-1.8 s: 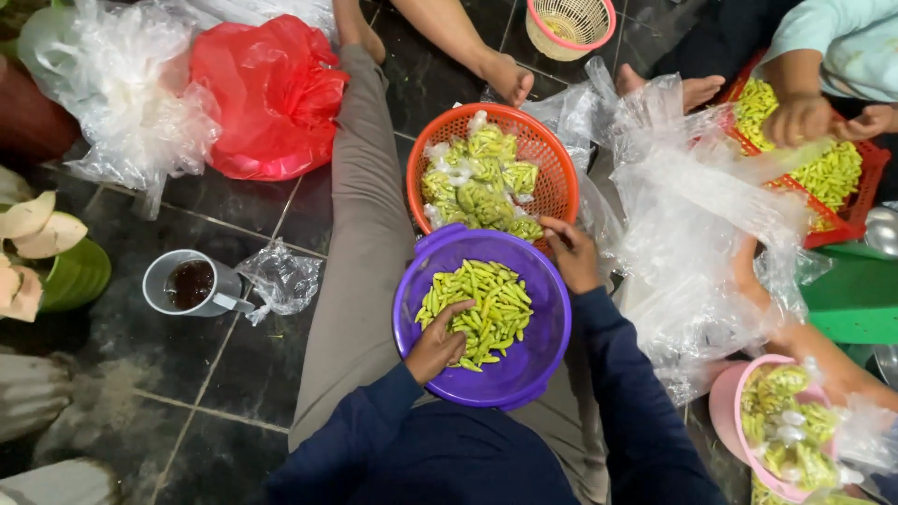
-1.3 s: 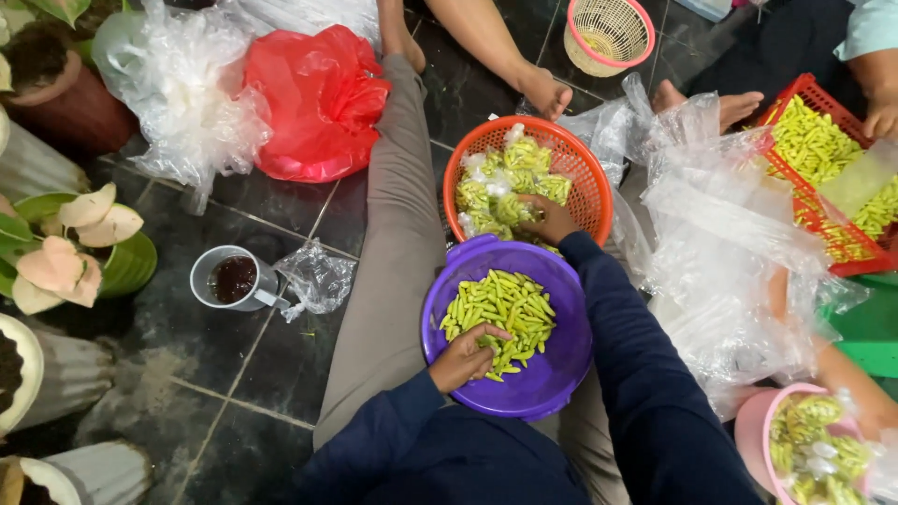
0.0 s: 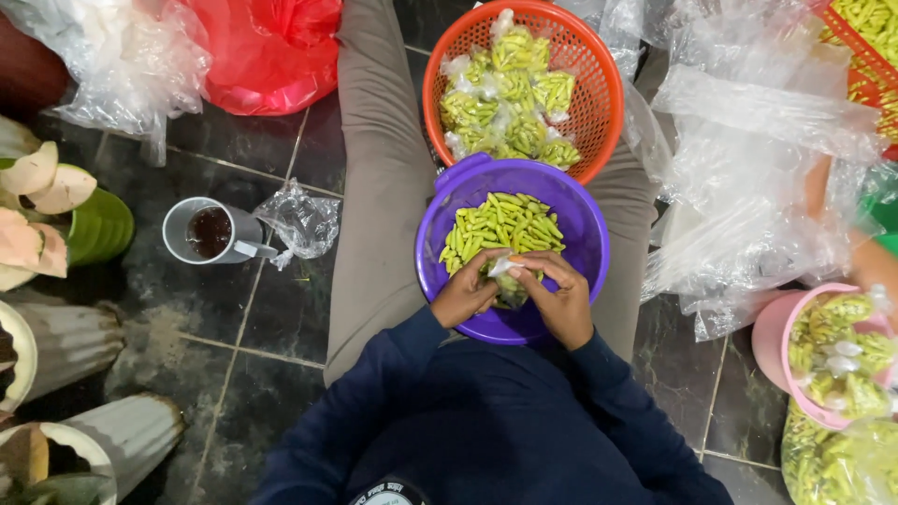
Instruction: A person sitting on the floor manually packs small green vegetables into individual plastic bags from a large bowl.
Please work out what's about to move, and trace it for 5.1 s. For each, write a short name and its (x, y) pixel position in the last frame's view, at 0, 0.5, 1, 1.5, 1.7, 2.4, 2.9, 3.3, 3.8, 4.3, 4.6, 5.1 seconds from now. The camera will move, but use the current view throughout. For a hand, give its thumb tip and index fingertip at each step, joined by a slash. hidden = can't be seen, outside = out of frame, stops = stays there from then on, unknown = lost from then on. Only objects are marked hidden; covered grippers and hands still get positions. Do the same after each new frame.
clear plastic vegetable bag: (508, 282) (508, 300) (515, 302) (506, 298) (522, 314) (515, 293) (524, 282) (518, 285) (562, 294) (565, 281) (579, 272) (656, 186)
left hand: (494, 287)/(509, 250) (498, 297)/(516, 273) (499, 305)/(520, 287) (485, 301)/(504, 274) (468, 282)/(467, 278) (483, 301)/(503, 273) (474, 285)/(478, 289) (481, 288)/(488, 292) (474, 282)/(465, 296) (467, 276)/(479, 234) stops
right hand: (508, 274)/(515, 264) (512, 293)/(510, 286) (626, 274)/(623, 274) (487, 337)/(506, 255) (522, 336)/(517, 277) (541, 301)/(537, 270) (550, 288)/(567, 271) (557, 288)/(561, 290) (640, 316)/(647, 308) (691, 285)/(708, 275) (700, 264)/(723, 254) (801, 122)/(819, 107)

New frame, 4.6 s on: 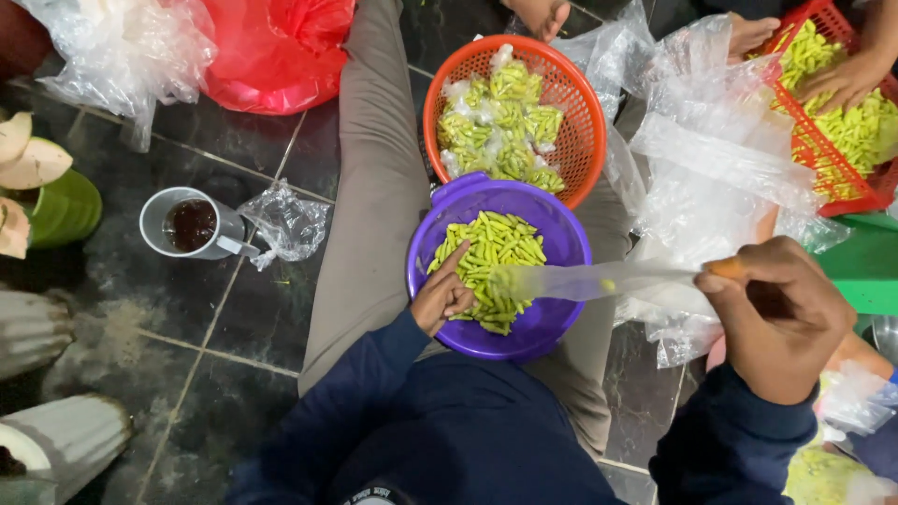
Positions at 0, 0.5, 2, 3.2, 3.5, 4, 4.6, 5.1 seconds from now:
clear plastic vegetable bag: (582, 282) (645, 208) hidden hidden hidden hidden hidden hidden
clear plastic vegetable bag: hidden hidden (527, 165) (494, 291) (504, 309) (486, 306) (501, 301) (502, 301)
left hand: (459, 282)/(471, 243) (457, 283)/(471, 239) (456, 290)/(482, 271) (465, 292)/(488, 267) (476, 294)/(491, 296) (471, 305)/(464, 315) stops
right hand: (697, 280)/(719, 272) (777, 161)/(793, 149) (526, 184)/(532, 142) (507, 292)/(511, 257) (516, 295)/(520, 286) (500, 287)/(496, 249) (522, 292)/(522, 275) (525, 293)/(534, 280)

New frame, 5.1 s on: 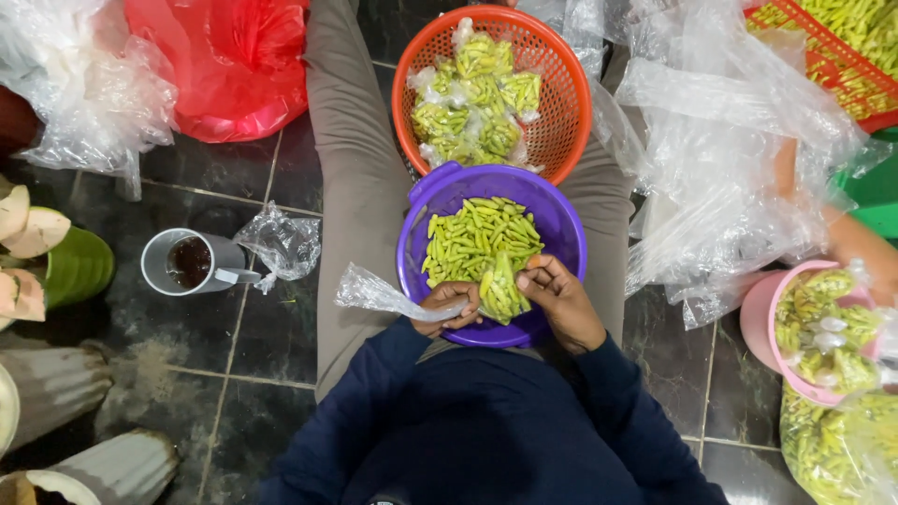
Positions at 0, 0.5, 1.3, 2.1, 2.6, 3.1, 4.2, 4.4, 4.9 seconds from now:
clear plastic vegetable bag: (498, 292) (542, 288) (546, 253) (677, 139) (825, 84) hidden hidden hidden hidden
empty clear plastic bag: hidden hidden hidden hidden hidden hidden hidden (571, 99) (779, 21)
clear plastic vegetable bag: hidden hidden hidden hidden hidden hidden (520, 145) (549, 134) (525, 132)
left hand: (468, 294)/(462, 313) (455, 276)/(465, 289) (452, 281)/(476, 252) (454, 285)/(476, 258) (457, 288)/(477, 259) (455, 289)/(476, 265) (458, 292)/(479, 274) (462, 292)/(482, 273) (461, 281)/(481, 273)
right hand: (519, 281)/(526, 267) (591, 293)/(614, 294) (652, 263)/(654, 261) (870, 70)/(849, 68) outside (551, 126)/(549, 108) (542, 141)/(546, 121) (574, 122)/(585, 96) (829, 39)/(848, 28)

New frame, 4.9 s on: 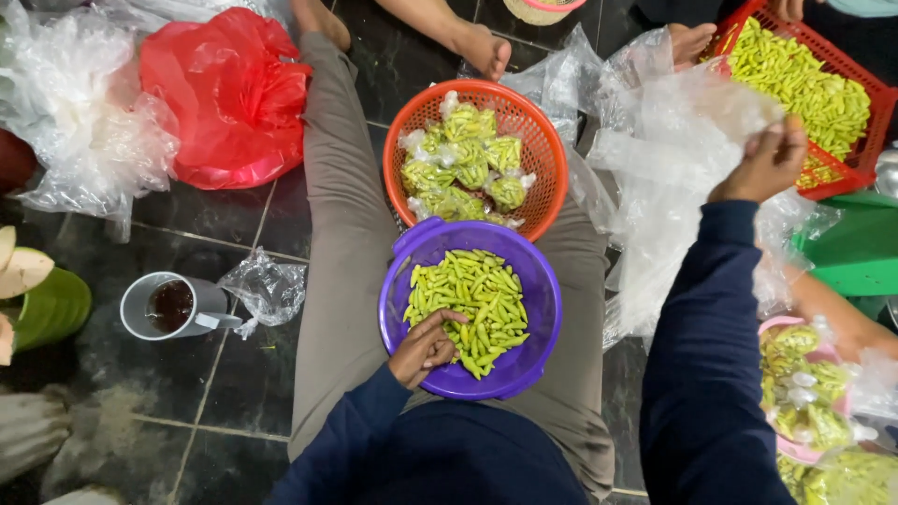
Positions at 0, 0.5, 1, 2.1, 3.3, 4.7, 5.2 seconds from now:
empty clear plastic bag: (723, 109) (732, 128) stops
clear plastic vegetable bag: (508, 189) (508, 189) (519, 185) (470, 362) (476, 320) (497, 307) (615, 274)
right hand: (765, 126)/(778, 118) (528, 176)/(518, 161) (520, 204)/(533, 172) (461, 323)/(453, 278) (489, 337)/(497, 307) (578, 293)/(596, 228) (757, 234)/(748, 229)

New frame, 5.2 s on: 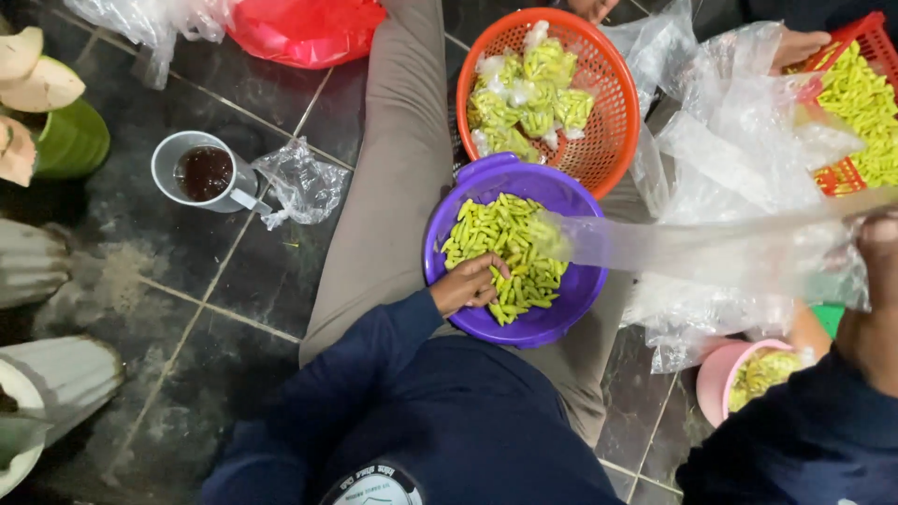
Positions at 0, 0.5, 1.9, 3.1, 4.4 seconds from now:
clear plastic vegetable bag: (702, 245) (821, 176) hidden hidden hidden
clear plastic vegetable bag: hidden hidden (589, 152) (484, 292) (489, 297)
left hand: (491, 275)/(506, 277) (487, 270)/(502, 278) (475, 272)/(489, 275) (480, 302)/(481, 309) (476, 287)/(467, 284)
right hand: (870, 237)/(861, 231) (863, 215)/outside (669, 137)/(665, 117) (560, 285)/(575, 236) (541, 304)/(532, 271)

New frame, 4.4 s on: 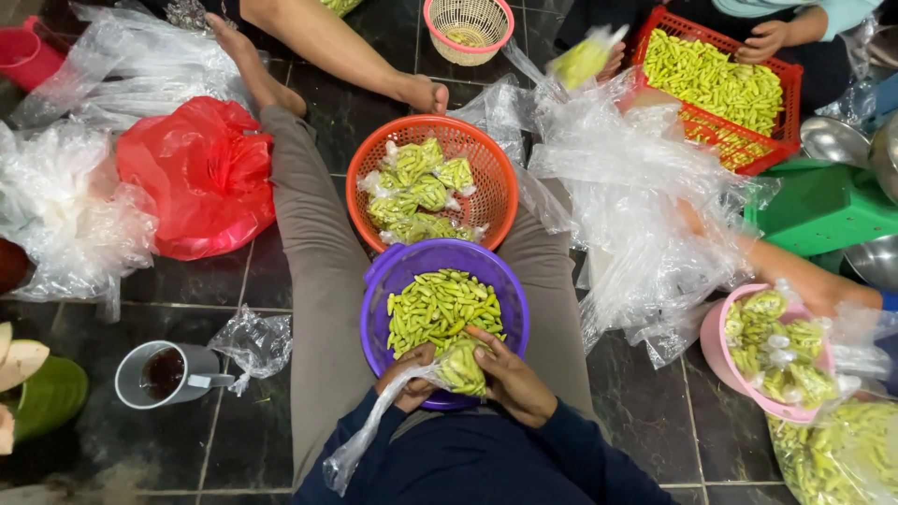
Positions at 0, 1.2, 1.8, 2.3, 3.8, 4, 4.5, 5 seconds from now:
clear plastic vegetable bag: (456, 369) (486, 344) (498, 304) (506, 293) (635, 170) hidden hidden hidden
left hand: (429, 365)/(419, 366) (445, 349)/(442, 351) (442, 350)/(447, 342) (442, 351)/(446, 338) (442, 345)/(451, 337) (442, 347)/(451, 337) (430, 355)/(439, 343) (437, 361)/(447, 348)
right hand: (476, 354)/(464, 329) (502, 325)/(512, 312) (504, 298)/(501, 269) (544, 274)/(533, 256) (729, 163)/(751, 147) (575, 179)/(577, 168) (472, 232)/(476, 227) (478, 234)/(478, 231)

